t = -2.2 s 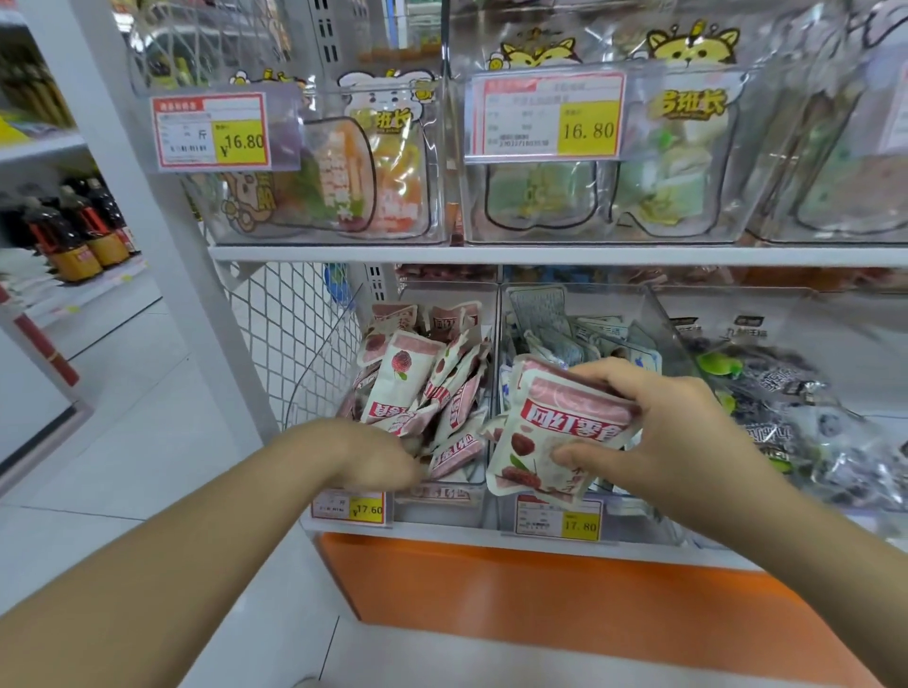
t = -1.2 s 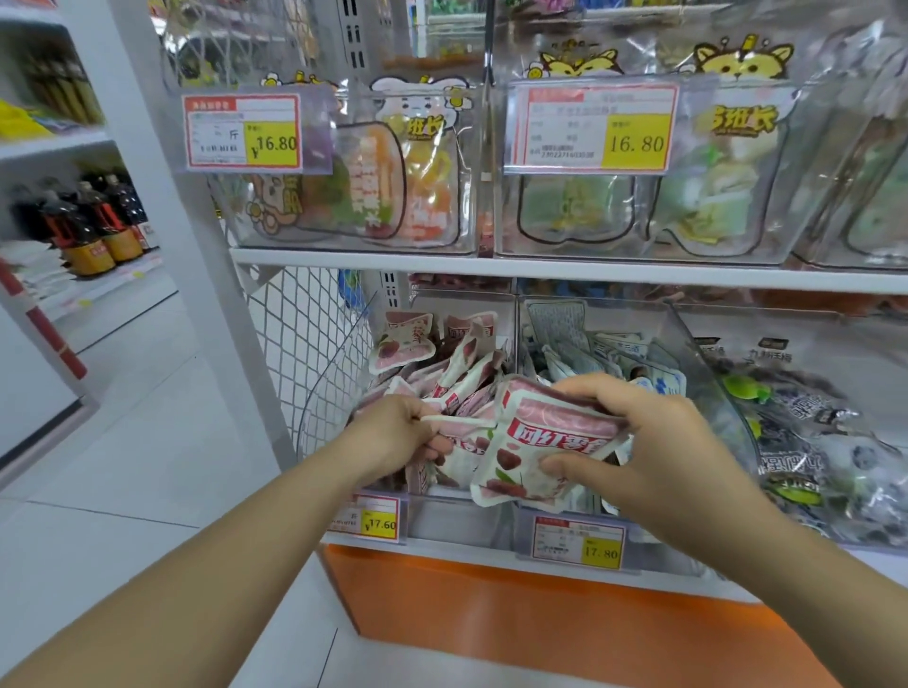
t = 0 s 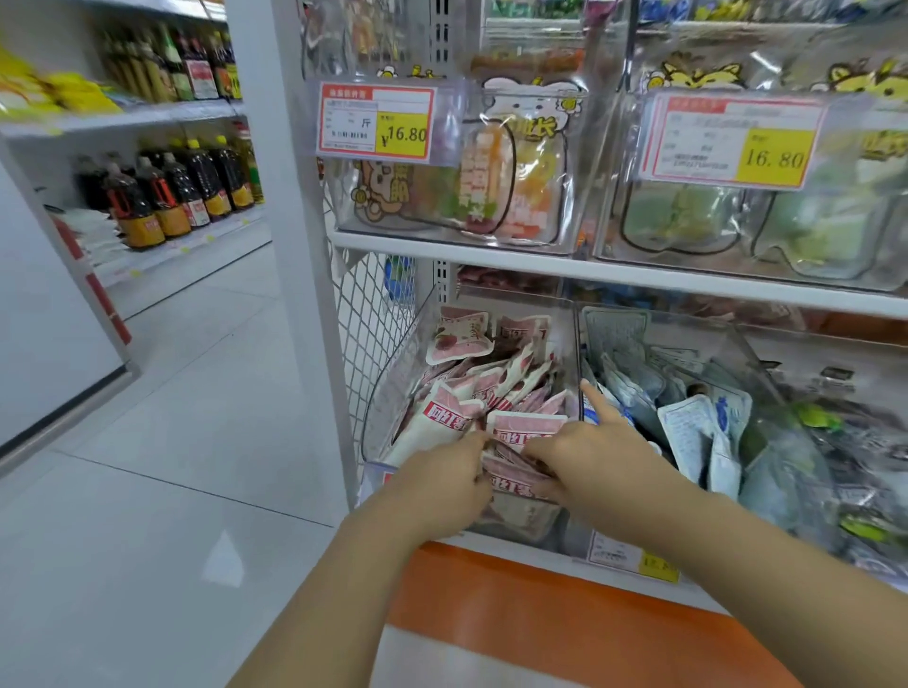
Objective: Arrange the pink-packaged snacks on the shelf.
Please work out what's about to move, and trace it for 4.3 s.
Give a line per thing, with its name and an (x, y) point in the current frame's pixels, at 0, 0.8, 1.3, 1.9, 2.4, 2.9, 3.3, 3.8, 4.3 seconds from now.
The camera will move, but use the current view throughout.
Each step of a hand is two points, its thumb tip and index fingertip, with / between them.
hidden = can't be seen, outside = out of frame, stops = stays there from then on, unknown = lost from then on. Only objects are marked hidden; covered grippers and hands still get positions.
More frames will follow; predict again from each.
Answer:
stack of pink snack packets: (522, 489) (508, 494) (514, 500) (524, 501) (516, 500) (516, 499) (508, 504) stops
pink snack packet: (525, 430) (517, 446) (524, 472) (533, 467) (525, 467) (529, 466) hidden hidden hidden
pink snack packet: hidden (533, 393) (519, 417) (527, 440) (525, 443) (531, 448) hidden hidden hidden
pink snack packet: hidden hidden hidden (520, 386) (513, 409) (518, 425) (530, 428) (529, 428) hidden
pink snack packet: hidden hidden hidden hidden hidden hidden (525, 383) (505, 401) (529, 400)
left hand: (488, 470)/(499, 435) (487, 426)/(505, 385) (505, 445)/(518, 436) (529, 459)/(520, 450) (512, 436)/(508, 445) (514, 433)/(516, 399) (521, 434)/(520, 399) (516, 439)/(516, 415) (493, 416)/(492, 366)
right hand: (537, 461)/(534, 458) (545, 390)/(525, 394) (515, 383)/(531, 386) (548, 403)/(530, 420) (515, 377)/(511, 380) (505, 395)/(508, 402) (532, 364)/(506, 344) (516, 382)/(502, 388) (582, 391)/(553, 397)

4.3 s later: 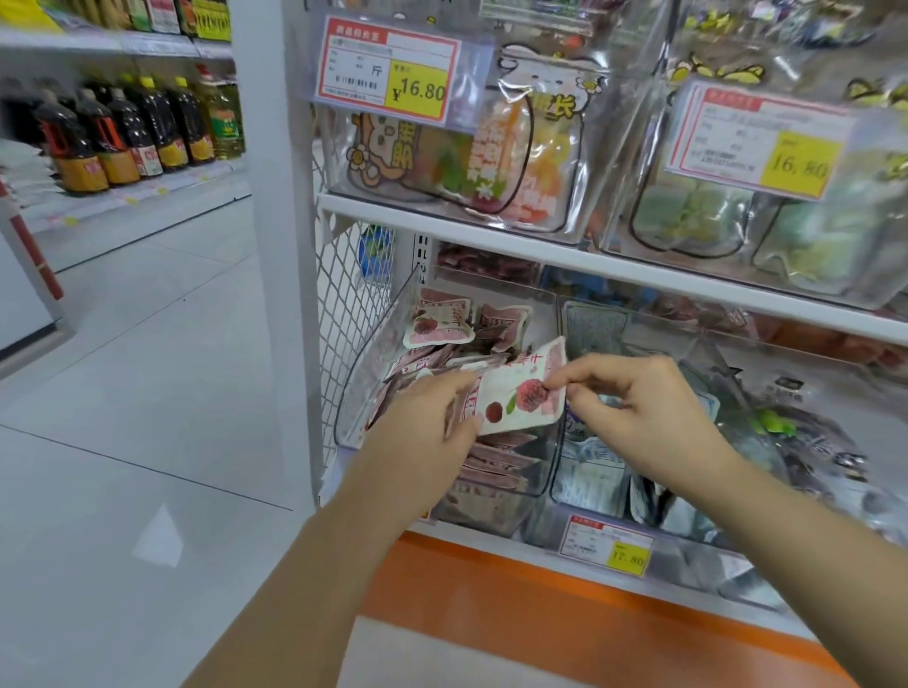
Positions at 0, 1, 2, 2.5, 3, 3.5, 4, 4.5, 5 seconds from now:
pink snack packet: (516, 392) (374, 349) (434, 375) (451, 410) (457, 366) (511, 393) hidden hidden hidden
pink snack packet: hidden (495, 384) (540, 336) (459, 397) (454, 331) hidden hidden hidden hidden
left hand: (477, 406)/(480, 354) (370, 349)/(374, 352) (414, 359)/(424, 358) (468, 386)/(482, 386) (465, 372)/(458, 320) (504, 394)/(520, 368) (493, 385)/(517, 370) (514, 369)/(508, 386) (505, 375)/(495, 369)
right hand: (572, 386)/(543, 391) (530, 369)/(503, 362) (569, 341)/(580, 360) (502, 424)/(496, 431) (586, 404)/(582, 397) (607, 375)/(603, 374) (581, 368)/(576, 369) (575, 364)/(567, 363) (587, 364)/(583, 366)

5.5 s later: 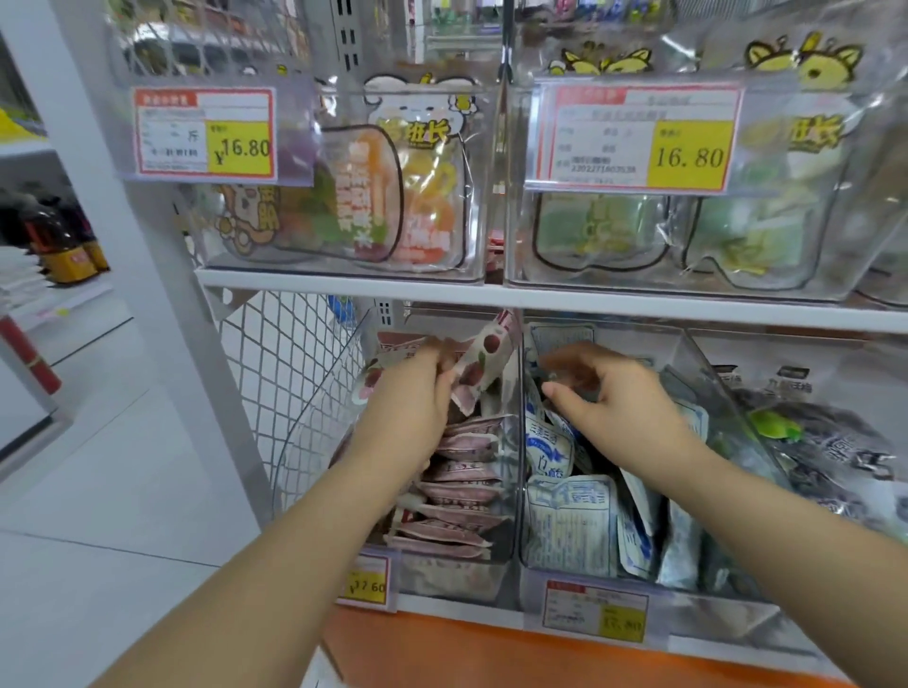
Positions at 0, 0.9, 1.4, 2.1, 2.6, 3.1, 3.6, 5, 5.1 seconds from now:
pink snack packet: (480, 362) (516, 404) (495, 413) (501, 399) (505, 379) (456, 421) (455, 445) hidden hidden
left hand: (451, 363)/(454, 366) (418, 519)/(425, 483) (438, 443)/(459, 435) (434, 453)/(437, 456) (428, 414)/(427, 423) (438, 408)/(445, 415) (401, 514)/(413, 492) (411, 520)/(431, 449) (398, 510)/(428, 455)
right hand: (543, 382)/(535, 357) (533, 395)/(543, 398) (510, 416)/(506, 401) (546, 403)/(536, 375) (518, 367)/(527, 368) (471, 422)/(484, 434) (453, 473)/(449, 468) (439, 445)/(439, 440) (401, 466)/(392, 463)

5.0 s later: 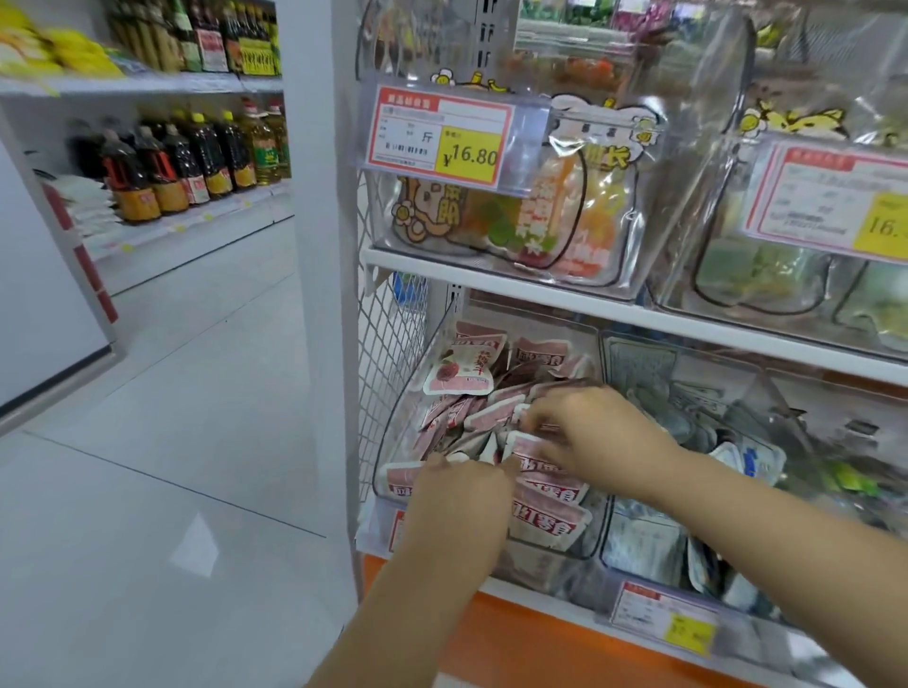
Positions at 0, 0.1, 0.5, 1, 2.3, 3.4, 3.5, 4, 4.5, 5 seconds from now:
pink bayberry snack packet: (404, 482) (403, 482) (427, 499) (421, 474) (464, 441) (321, 408) (354, 413) (454, 520) (328, 454) (348, 455)
pink snack packet: hidden hidden hidden hidden hidden (472, 440) (485, 462) (470, 486) (348, 423) (366, 422)
pink snack packet: hidden hidden hidden hidden hidden hidden hidden hidden (450, 481) (472, 458)
left hand: (495, 504)/(517, 442) (492, 494)/(521, 448) (407, 487)/(424, 457) (390, 431)/(403, 431) (430, 409)/(402, 371) (316, 385)/(317, 373) (348, 397)/(348, 376) (502, 515)/(490, 473) (363, 435)/(340, 397) (379, 442)/(358, 399)
right hand: (529, 440)/(526, 435) (501, 454)/(489, 449) (504, 488)/(475, 487) (437, 470)/(411, 449) (471, 408)/(444, 393) (505, 440)/(496, 444) (535, 464)/(517, 461) (499, 435)/(483, 437) (466, 456)/(471, 434) (490, 419)/(473, 422)

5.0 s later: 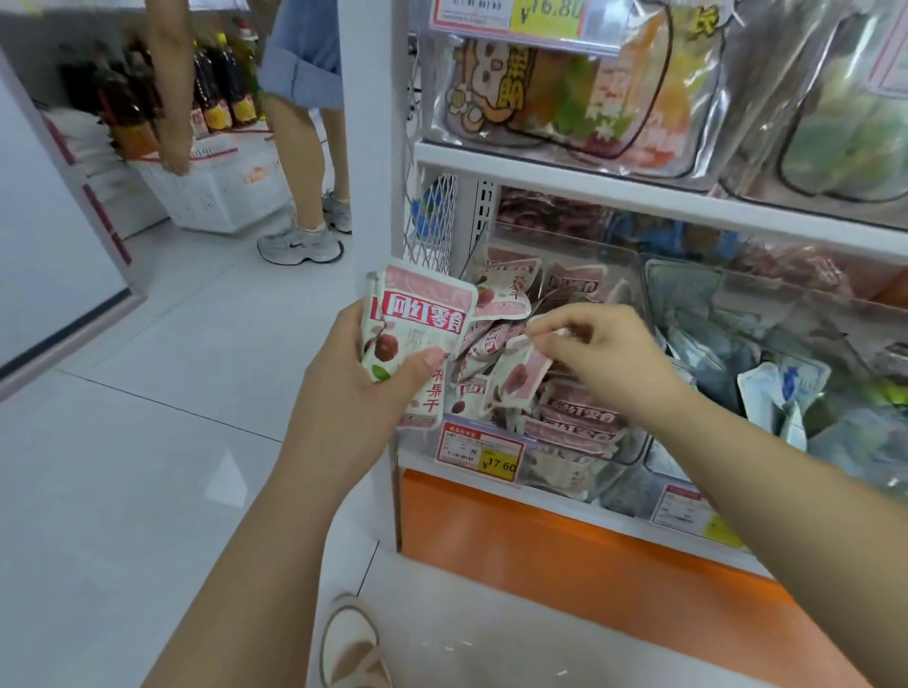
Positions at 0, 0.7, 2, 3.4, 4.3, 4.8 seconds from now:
pink bayberry snack packet: (403, 362) (404, 348) (399, 344) (370, 337) (395, 336) (414, 343)
pink snack packet: (420, 329) (421, 323) (420, 319) (391, 314) (414, 311) (434, 318)
pink snack packet: (518, 372) (583, 294) stops
pink snack packet: hidden (490, 347) (506, 348) (529, 275) stops
pink snack packet: (471, 399) (471, 399) (471, 399) (467, 397) (478, 377) (489, 370)
left hand: (434, 349)/(410, 308) (438, 342)/(412, 299) (435, 341)/(403, 292) (407, 334)/(373, 286) (431, 335)/(403, 284) (454, 343)/(429, 290)
right hand: (536, 333)/(521, 334) (506, 363)/(485, 356) (565, 337)/(543, 347) (467, 424)/(468, 378) (487, 345)/(470, 309) (494, 316)/(481, 261)

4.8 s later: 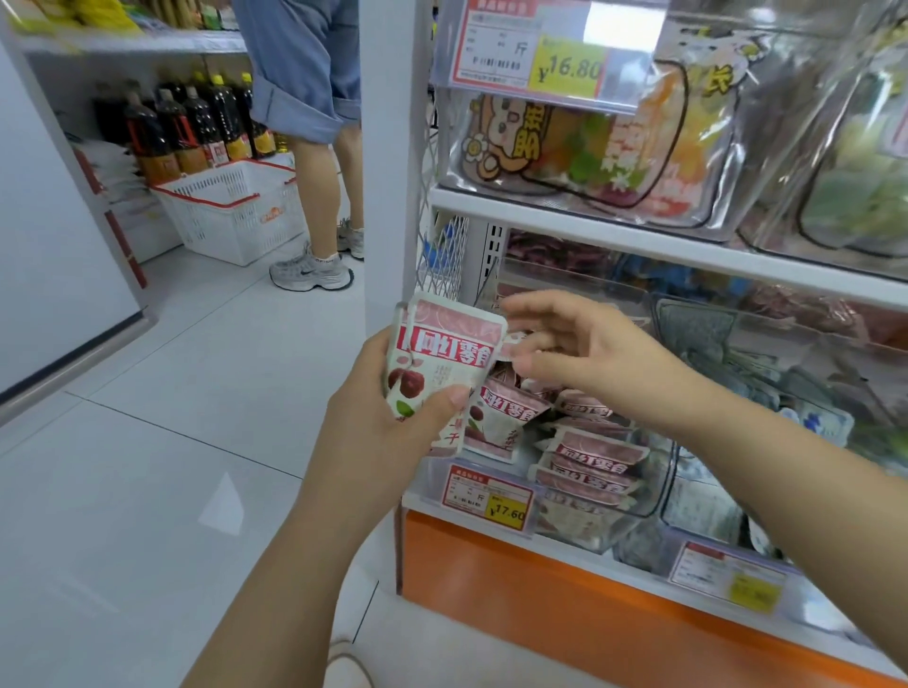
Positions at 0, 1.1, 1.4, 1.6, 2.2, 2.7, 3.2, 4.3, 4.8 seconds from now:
pink bayberry snack packet: (424, 387) (470, 434) (483, 452) (501, 459) stops
pink snack packet: (445, 362) (476, 421) (484, 436) (503, 444) stops
pink snack packet: (540, 315) (540, 315) (540, 315) (540, 315) (540, 315) (546, 316) (577, 301) (607, 367) (522, 371)
pink snack packet: (501, 417) hidden hidden (493, 403) (491, 424) (513, 429) (516, 431) (510, 430) (508, 431)
left hand: (466, 389)/(441, 334) (414, 390)/(425, 376) (462, 412)/(479, 382) (478, 419)/(496, 410) (480, 405)/(498, 378) (491, 401)/(506, 387) (489, 406)/(504, 391) (479, 410)/(495, 398) (479, 410)/(492, 416)
right hand: (507, 361)/(494, 305) (471, 456)/(483, 435) (480, 459)/(502, 445) (509, 404)/(491, 397) (488, 406)/(485, 419) (558, 344)/(561, 311) (623, 297)/(622, 304) (628, 384)/(623, 339) (534, 336)/(521, 329)

